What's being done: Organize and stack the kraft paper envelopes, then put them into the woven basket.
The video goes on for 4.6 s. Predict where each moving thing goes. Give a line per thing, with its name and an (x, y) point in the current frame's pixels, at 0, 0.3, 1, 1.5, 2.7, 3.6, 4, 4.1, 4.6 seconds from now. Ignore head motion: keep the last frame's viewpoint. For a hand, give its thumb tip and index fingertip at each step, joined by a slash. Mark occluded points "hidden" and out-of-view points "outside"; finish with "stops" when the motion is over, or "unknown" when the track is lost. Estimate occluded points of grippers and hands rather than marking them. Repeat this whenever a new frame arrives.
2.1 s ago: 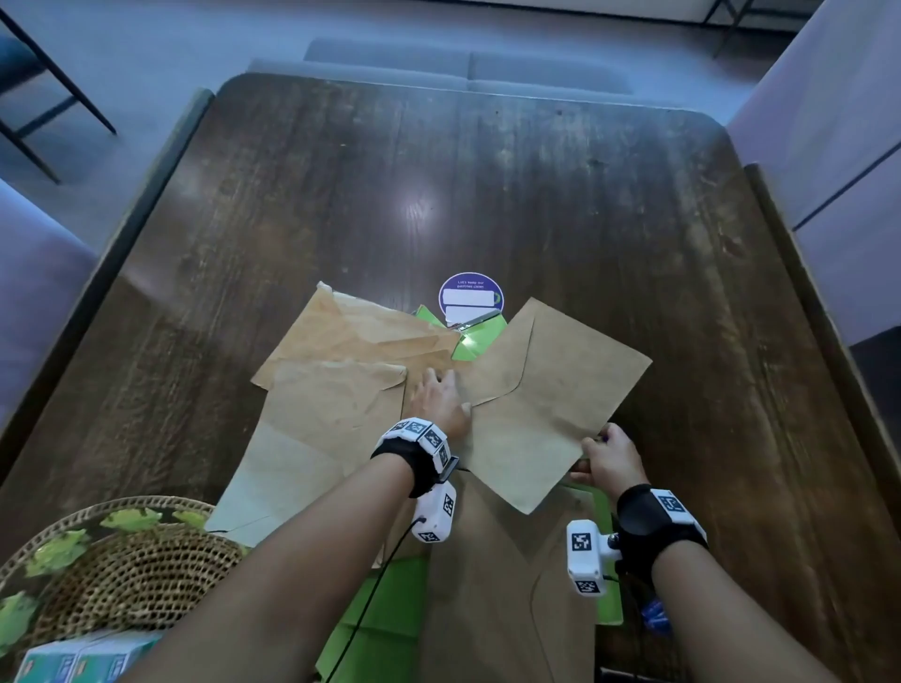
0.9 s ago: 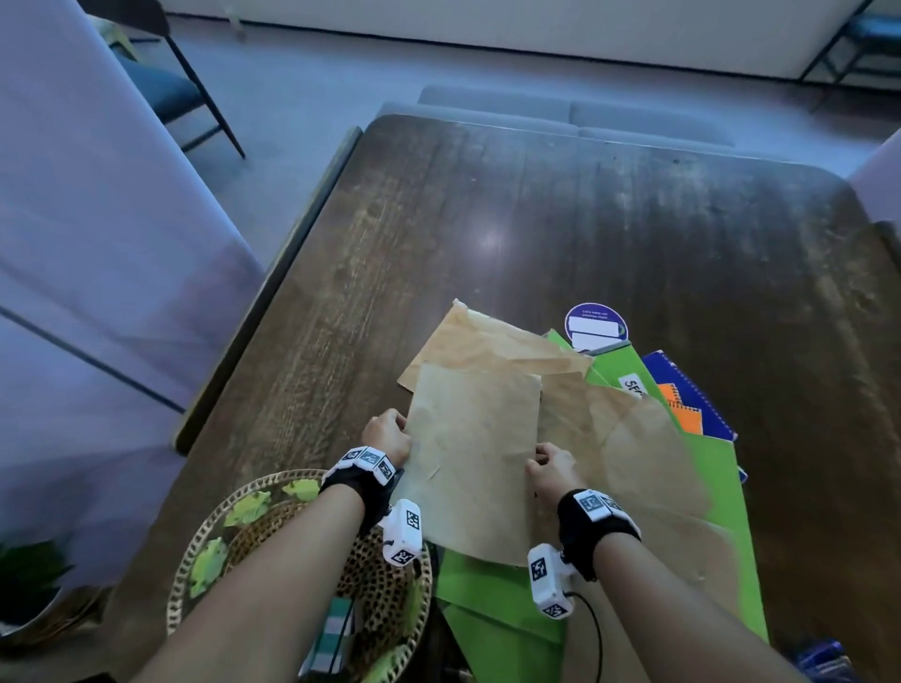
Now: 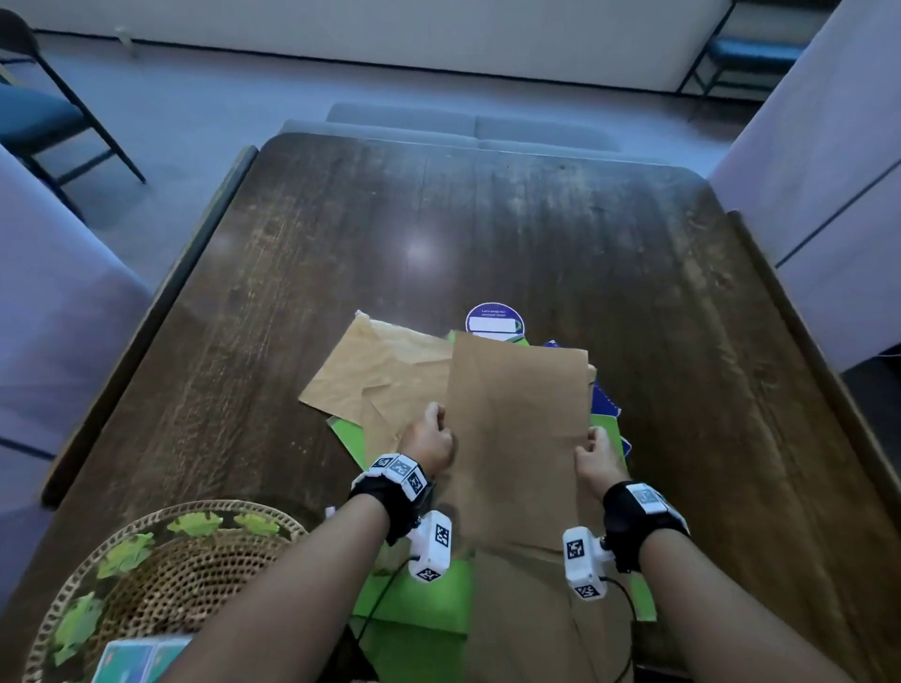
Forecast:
kraft paper envelope: (517, 439) (606, 467) (646, 489) (662, 473) hidden hidden hidden hidden hidden
kraft paper envelope: (542, 622) (542, 622) (574, 620) (562, 582) (669, 496) (646, 492) (645, 468) stops
torn kraft paper envelope: (401, 415) (401, 415) (401, 415) (401, 415) (401, 415) (401, 415) (401, 415) (401, 415) (423, 460)
left hand: (446, 429)/(449, 422) (537, 460)/(535, 457) (539, 490)/(539, 480) (512, 472)/(517, 460) (591, 448)/(586, 438) (574, 447)/(563, 445) (487, 418)/(476, 424) (449, 420)/(438, 424) (363, 444)/(356, 441)
right hand: (576, 450)/(577, 439) (662, 470)/(662, 463) (697, 489)/(703, 480) (602, 481)/(595, 465) (705, 471)/(703, 459) (678, 470)/(673, 446) (570, 435)/(563, 429) (535, 439)/(531, 434) (480, 452)/(484, 443)

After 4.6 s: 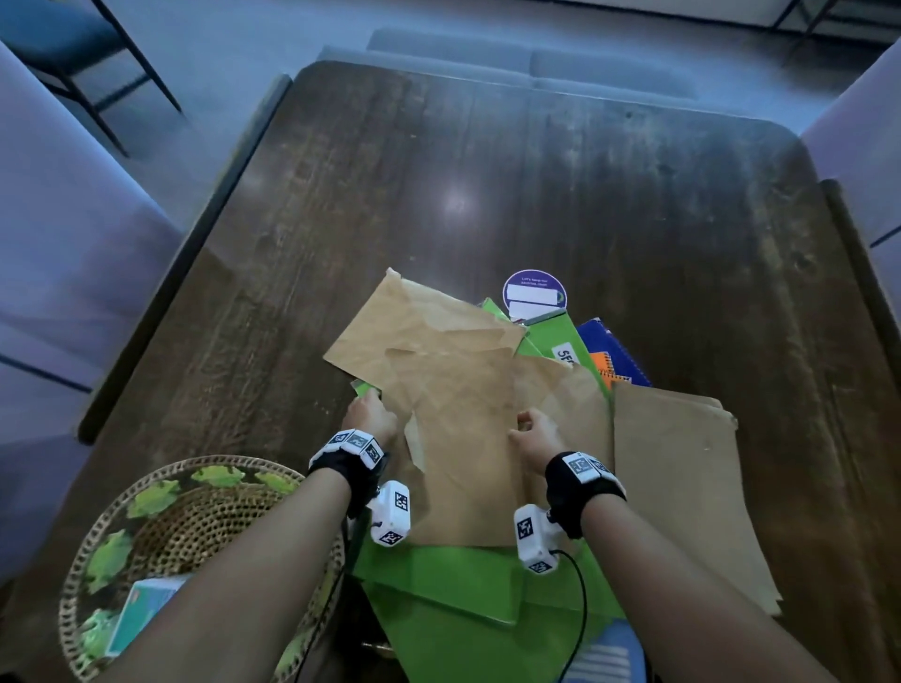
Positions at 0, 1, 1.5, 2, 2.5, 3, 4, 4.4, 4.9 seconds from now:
torn kraft paper envelope: (453, 445) (706, 493) (707, 493) (738, 478) (750, 465) (750, 465) (750, 465) (750, 465) hidden
kraft envelope with large flap: (566, 408) (566, 408) (566, 408) (566, 408) (566, 408) (546, 461) (583, 456) (649, 445) (732, 480)
left hand: (390, 414)/(383, 409) (622, 454)/(615, 430) (619, 448)/(614, 442) (664, 442)/(661, 438) (537, 411)/(531, 402) (491, 417)/(483, 400) (506, 433)/(509, 426) (572, 416)/(576, 408) (653, 444)/(642, 429)
right hand: (512, 433)/(516, 424) (750, 475)/(738, 464) (741, 484)/(738, 478) (760, 479)/(774, 468) (615, 428)/(620, 411) (606, 444)/(611, 443) (626, 447)/(641, 431) (699, 436)/(693, 417) (782, 476)/(781, 456)

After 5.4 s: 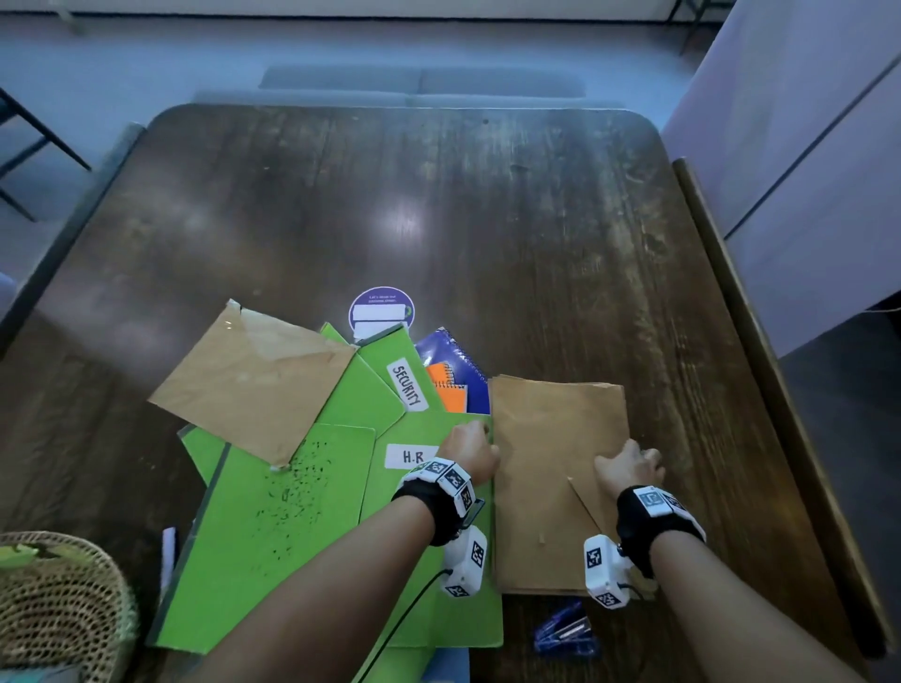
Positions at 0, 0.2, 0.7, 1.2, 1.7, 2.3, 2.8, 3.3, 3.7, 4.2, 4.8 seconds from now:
kraft envelope with large flap: (559, 482) (548, 464) (548, 464) (548, 464) (548, 464) (548, 464) hidden hidden hidden hidden hidden
kraft envelope with frayed corner: (255, 380) (255, 380) (255, 380) (257, 383) (266, 367) (538, 459) (560, 481) (577, 481) (590, 402) (639, 389) (645, 429)
left hand: (488, 445)/(484, 436) (446, 417)/(445, 412) (266, 392)/(264, 393) (214, 414)/(184, 405) (200, 389)/(211, 375) (480, 437)/(481, 434) (515, 460)/(495, 444) (535, 454)/(542, 442) (533, 399)/(542, 388) (560, 383)/(571, 365) (576, 420)/(585, 401)
right hand: (604, 464)/(625, 454) (547, 425)/(562, 403) (343, 392)/(353, 379) (275, 359)/(305, 343) (312, 337)/(328, 327) (603, 450)/(608, 441) (626, 472)/(633, 471) (640, 483)/(639, 484) (650, 418)/(652, 399) (689, 427)/(706, 397) (702, 466)/(697, 460)

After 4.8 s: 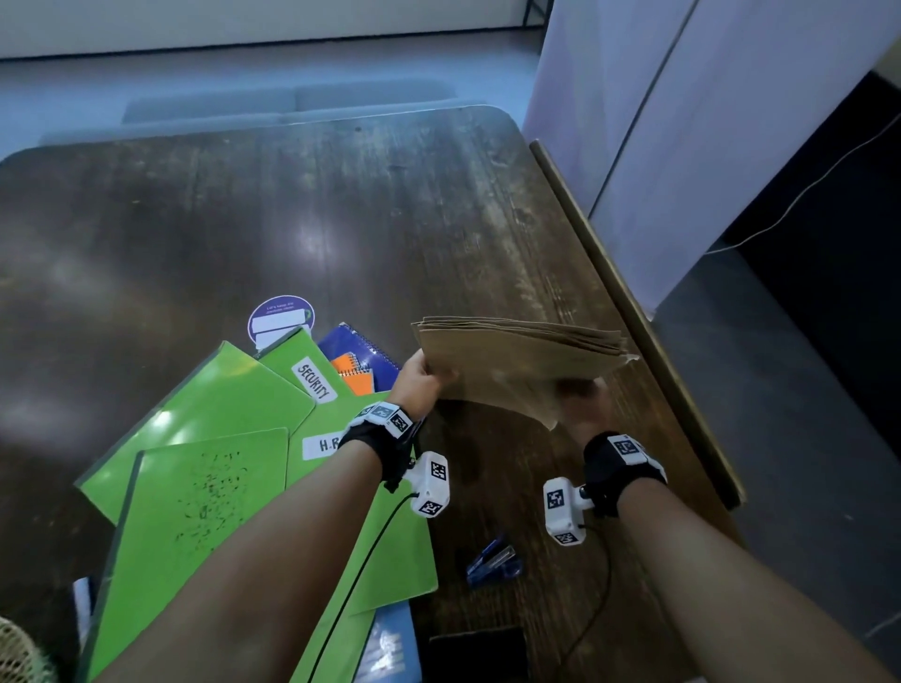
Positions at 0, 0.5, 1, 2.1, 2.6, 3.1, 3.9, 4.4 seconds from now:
kraft envelope with frayed corner: (518, 366) (513, 356) (398, 342) outside outside outside outside outside
left hand: (455, 369)/(459, 351) (448, 366)/(457, 349) (329, 361)/(329, 341) outside outside outside outside outside
right hand: (567, 384)/(566, 382) (556, 388)/(555, 377) (468, 365)/(480, 346) outside outside outside outside outside/(23, 594)

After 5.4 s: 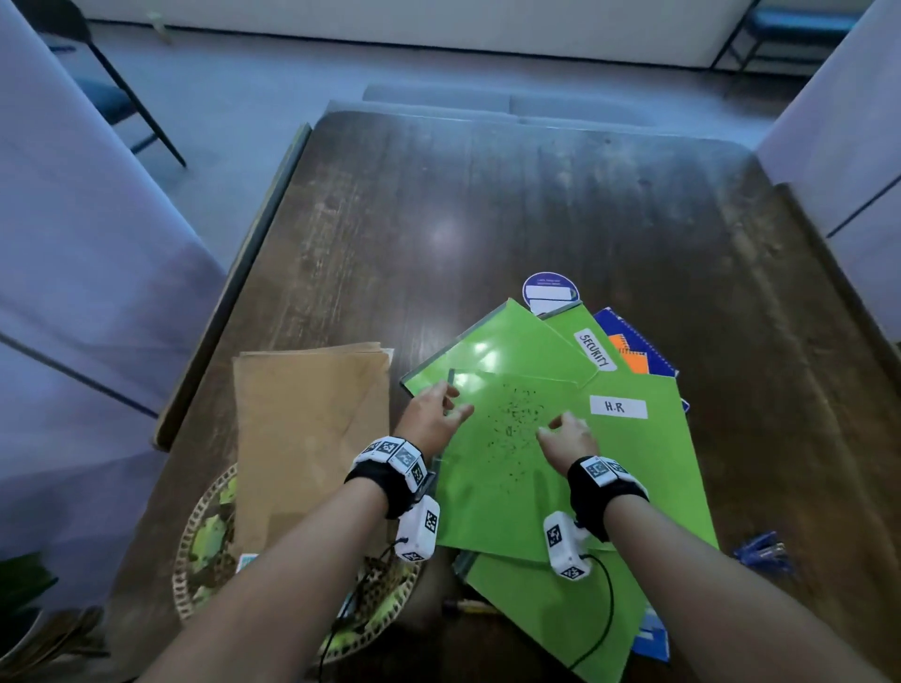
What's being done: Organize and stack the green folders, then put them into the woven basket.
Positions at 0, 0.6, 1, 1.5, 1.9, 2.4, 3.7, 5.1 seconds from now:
speckled green folder: (507, 465) (515, 466) (528, 430) (426, 402) (320, 443) (320, 458) (309, 430) (309, 430)
left hand: (471, 405)/(458, 395) (454, 436)/(440, 423) (472, 392)/(465, 384) (345, 379)/(343, 358) (239, 445)/(227, 421) (254, 458)/(235, 434) (458, 372)/(443, 348) (431, 311)/(429, 302)
right hand: (541, 432)/(552, 427) (572, 448)/(587, 432) (596, 416)/(609, 403) (496, 380)/(509, 348) (399, 435)/(405, 397) (391, 461)/(395, 434) (521, 405)/(540, 388) (557, 339)/(579, 308)

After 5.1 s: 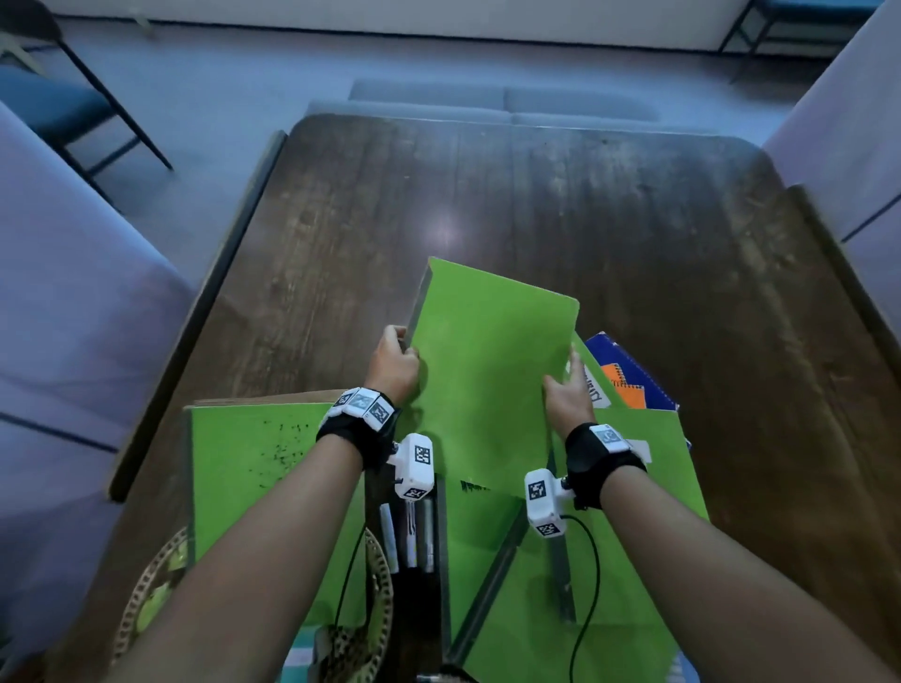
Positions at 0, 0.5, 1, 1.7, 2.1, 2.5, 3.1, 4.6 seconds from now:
plain green folder: (490, 377) (357, 420) (245, 529) (243, 530) (244, 535) (241, 553) (264, 544) (264, 544)
green folder labeled H.R: (641, 493) (641, 493) (641, 493) (641, 493) (641, 493) (641, 493) (641, 493) (509, 460)
left hand: (408, 350)/(407, 338) (283, 397)/(276, 392) (193, 503)/(177, 485) (215, 510)/(193, 495) (216, 508)/(193, 488) (223, 486)/(194, 445) (527, 449)/(512, 440) (424, 418)/(421, 401)
right hand: (547, 381)/(572, 345) (440, 404)/(465, 375) (335, 480)/(354, 472) (358, 502)/(367, 480) (368, 515)/(376, 482) (371, 498)/(390, 458) (595, 462)/(609, 462) (580, 443)/(589, 402)

